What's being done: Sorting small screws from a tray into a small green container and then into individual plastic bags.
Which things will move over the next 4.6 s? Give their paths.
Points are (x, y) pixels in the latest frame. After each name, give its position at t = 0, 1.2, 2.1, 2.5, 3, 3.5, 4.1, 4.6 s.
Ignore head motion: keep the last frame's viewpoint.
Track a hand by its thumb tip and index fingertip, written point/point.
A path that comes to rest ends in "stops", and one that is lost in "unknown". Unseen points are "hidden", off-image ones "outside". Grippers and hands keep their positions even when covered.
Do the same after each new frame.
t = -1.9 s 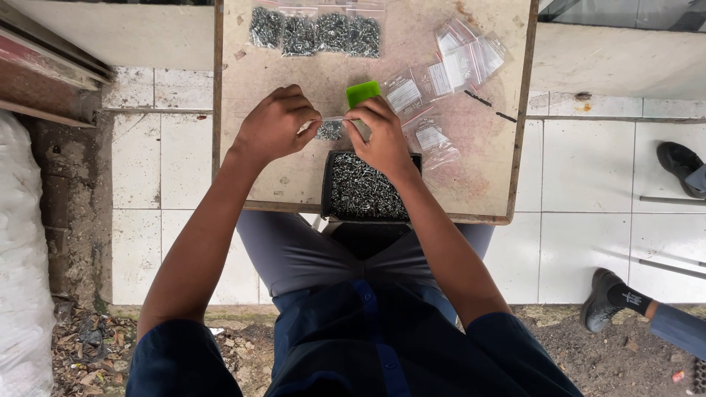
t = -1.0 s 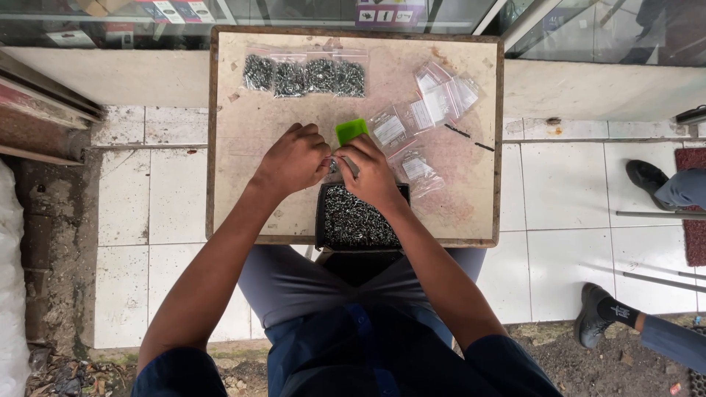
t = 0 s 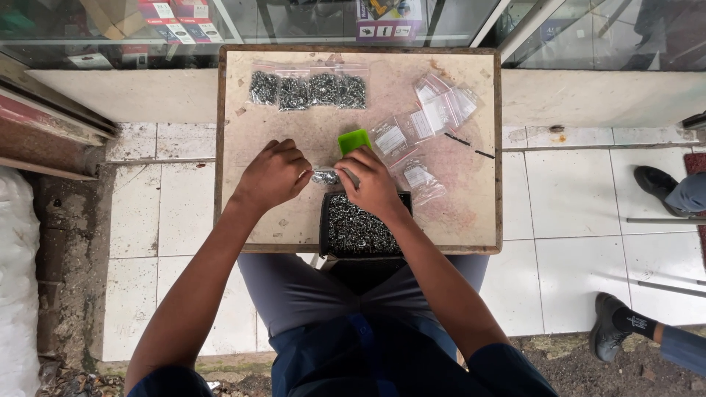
small zip bag filled with screws: (324, 175) (332, 179) (327, 176) (324, 176) (293, 166) (281, 143) (268, 131) (267, 126)
left hand: (307, 171)/(303, 171) (324, 172)/(322, 175) (310, 171)/(308, 171) (310, 167)/(309, 168) (270, 154)/(273, 151) (307, 169)/(300, 150) (277, 154)/(276, 124) (279, 155)/(274, 122)
right hand: (338, 167)/(335, 170) (338, 168)/(336, 169) (339, 167)/(338, 169) (338, 166)/(338, 168) (341, 162)/(341, 162) (347, 159)/(343, 158) stops

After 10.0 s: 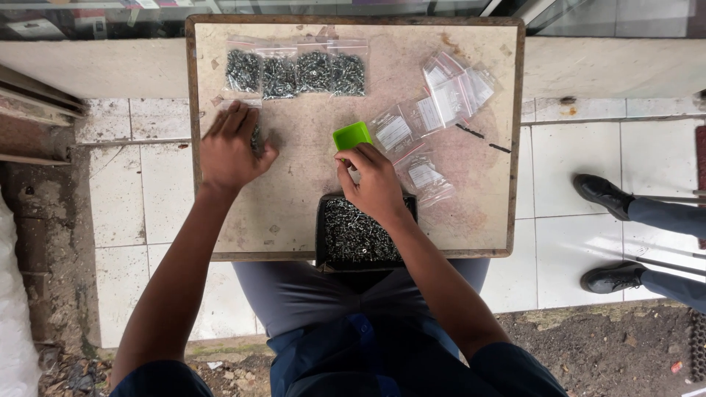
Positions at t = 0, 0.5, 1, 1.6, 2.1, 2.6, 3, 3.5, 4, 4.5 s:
left hand: (270, 137)/(256, 108) (459, 280)/(429, 220) (467, 210)/(423, 201) (480, 315)/(419, 235) (393, 298)/(408, 256) (513, 275)/(436, 235) (321, 219)/outside outside/(523, 312) (371, 215)/(373, 202) (357, 165)/(354, 123)
right hand: (342, 160)/(337, 159) (475, 214)/(419, 273) (467, 184)/(417, 238) (454, 181)/(407, 215) (344, 166)/(340, 163) (339, 170)/(341, 168) (342, 166)/(338, 166) (342, 166)/(338, 164) (401, 191)/(396, 189) (404, 156)/(395, 154)

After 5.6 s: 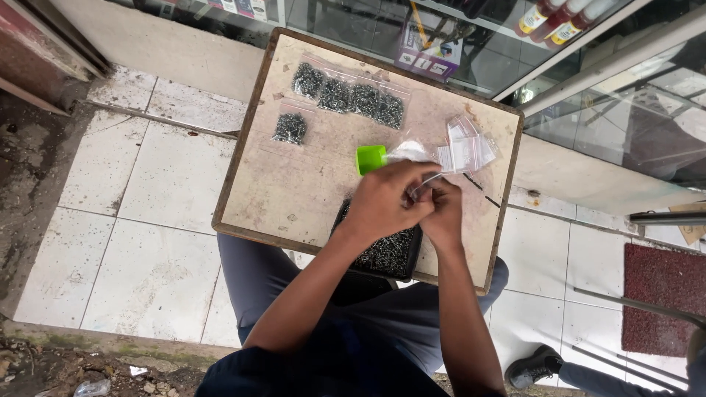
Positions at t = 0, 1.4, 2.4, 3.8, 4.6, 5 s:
empty clear zip bag with white label: (420, 185) (391, 188) (377, 190) (326, 193) stops
left hand: (422, 189)/(433, 159) (380, 148)/(396, 146) (351, 157)/(374, 161) (299, 165)/(319, 166) stops
right hand: (417, 181)/(410, 178) (385, 233)/(380, 181) (394, 201)/(400, 186) (349, 237)/(351, 233) (362, 251)/(342, 238) (370, 246)/(362, 242)

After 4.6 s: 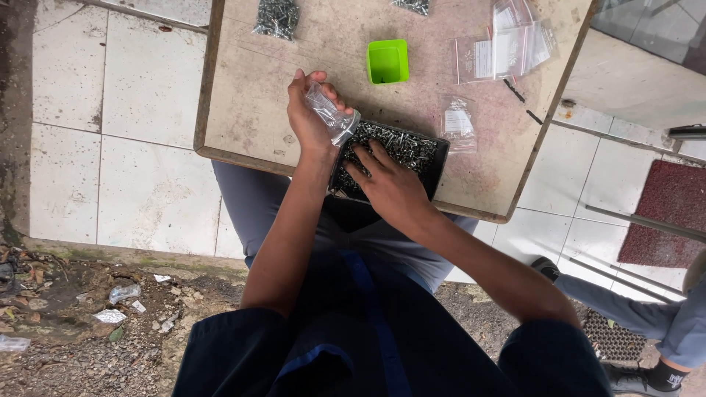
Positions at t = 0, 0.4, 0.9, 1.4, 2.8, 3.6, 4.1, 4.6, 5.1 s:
empty clear zip bag with white label: (330, 112) (327, 109) (350, 122) (350, 123) (381, 129) (380, 132) (379, 131) (382, 134) (390, 134)
handful of small screws: hidden hidden (396, 163) (404, 158) (418, 149) hidden hidden hidden (424, 153)
left hand: (300, 74)/(324, 78) (295, 71)/(318, 74) (308, 84)/(336, 83) (312, 86)/(335, 85) (350, 100)/(372, 100) (352, 106)/(373, 106) (352, 106)/(372, 107) (357, 105)/(377, 108) (359, 105)/(380, 108)
right hand: (374, 180)/(349, 164) (382, 173)/(373, 169) (396, 165)/(396, 151) (410, 139)/(396, 147) (422, 143)/(397, 140) (398, 136)/(401, 136) (401, 137)/(397, 137) (397, 138)/(398, 141) (434, 139)/(428, 131)

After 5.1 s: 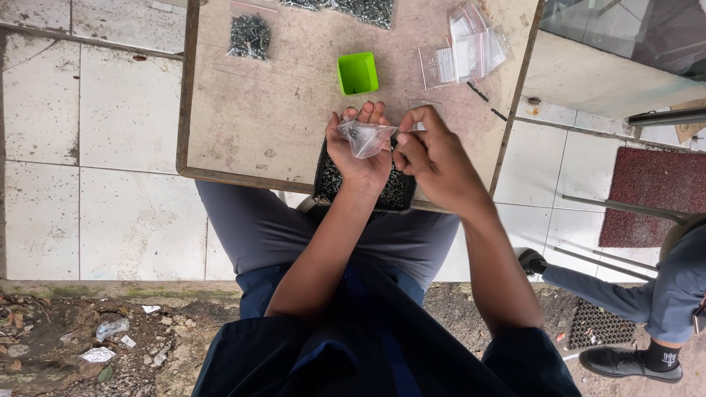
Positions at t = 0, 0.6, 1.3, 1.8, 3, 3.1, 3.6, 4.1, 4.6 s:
small green plastic container: (357, 73) (357, 73) (357, 73) (357, 73) (358, 79) (357, 85) (361, 95) stops
empty clear zip bag with white label: (365, 137) (363, 140) (352, 135) hidden (328, 118) hidden hidden hidden hidden
handful of small screws: (397, 151) hidden hidden hidden hidden hidden (362, 87) (372, 96) (372, 96)
left hand: (334, 113)/(354, 114) (336, 114)/(356, 115) (321, 92)/(336, 107) (393, 20)/(381, 40) (358, 101)/(361, 51) (360, 105)/(361, 56) (369, 109)/(362, 65) (366, 115)/(368, 63) (366, 107)/(365, 67)
right hand: (405, 137)/(399, 130) (380, 141)/(389, 132) (411, 136)/(420, 128) (419, 145)/(429, 147) (391, 62)/(377, 42) (381, 64)/(371, 42) (364, 78)/(372, 69) (377, 62)/(382, 62) (387, 83)/(380, 73)

